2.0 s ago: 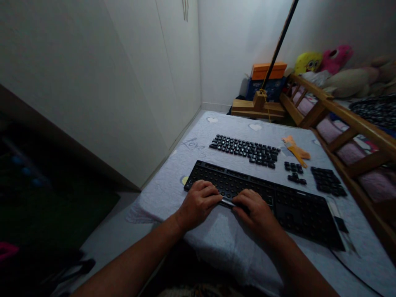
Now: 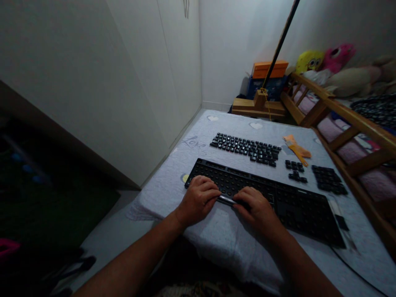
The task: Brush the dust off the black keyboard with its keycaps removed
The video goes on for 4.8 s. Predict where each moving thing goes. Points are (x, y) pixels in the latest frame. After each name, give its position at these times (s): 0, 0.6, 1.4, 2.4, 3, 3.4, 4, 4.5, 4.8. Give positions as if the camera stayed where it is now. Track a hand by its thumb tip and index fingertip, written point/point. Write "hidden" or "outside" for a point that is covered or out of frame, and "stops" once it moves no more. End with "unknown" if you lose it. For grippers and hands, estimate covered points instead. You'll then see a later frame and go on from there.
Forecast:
left hand: (219, 197)/(223, 196) (218, 198)/(222, 197) (218, 198)/(223, 197) (203, 191)/(216, 179) (206, 191)/(217, 181) (207, 191)/(218, 182) (199, 159)/(206, 151) (196, 145)/(200, 140) (194, 149)/(198, 144)
right hand: (235, 203)/(232, 203) (240, 201)/(235, 202) (239, 201)/(238, 207) (245, 195)/(241, 198) (246, 202)/(237, 200) (246, 203)/(237, 200) (246, 204)/(238, 201) (242, 204)/(238, 202) (244, 199)/(240, 200)

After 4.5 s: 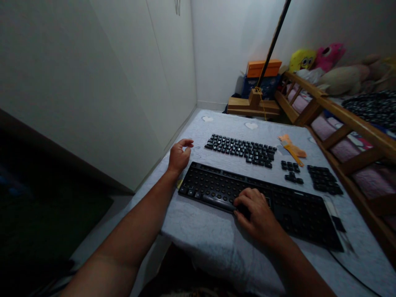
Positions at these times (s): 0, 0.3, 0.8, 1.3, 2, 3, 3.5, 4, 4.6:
small black keycap: (248, 160) (248, 160) (248, 160) (248, 160) (248, 160) (249, 161) (250, 178) (243, 209) (242, 210)
left hand: (189, 148)/(194, 142) (188, 152)/(191, 146) (189, 154)/(193, 148) (193, 152)/(195, 147) (201, 153)/(204, 152) stops
right hand: (239, 210)/(234, 208) (240, 204)/(236, 206) (239, 206)/(235, 206) (236, 208)/(234, 208) (258, 175)/(254, 174) (251, 163)/(248, 161) (251, 181)/(247, 177) (246, 212)/(241, 210) (244, 211)/(239, 210)

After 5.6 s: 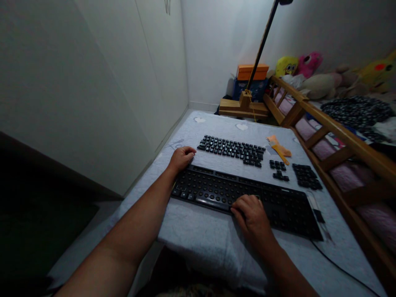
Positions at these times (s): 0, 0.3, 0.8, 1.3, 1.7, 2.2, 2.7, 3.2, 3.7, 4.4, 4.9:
small black keycap: (246, 162) (246, 162) (246, 162) (246, 162) (246, 162) (246, 162) (246, 162) (246, 162) (245, 161) (247, 160) (245, 206)
right hand: (233, 208)/(232, 212) (234, 207)/(232, 212) (234, 207)/(232, 212) (234, 206)/(232, 212) (234, 207)/(232, 212) (234, 206)/(232, 211) (235, 207)/(233, 212) (253, 167)/(251, 166) (247, 163)/(244, 160) (246, 163)/(244, 162) (246, 207)/(245, 208)

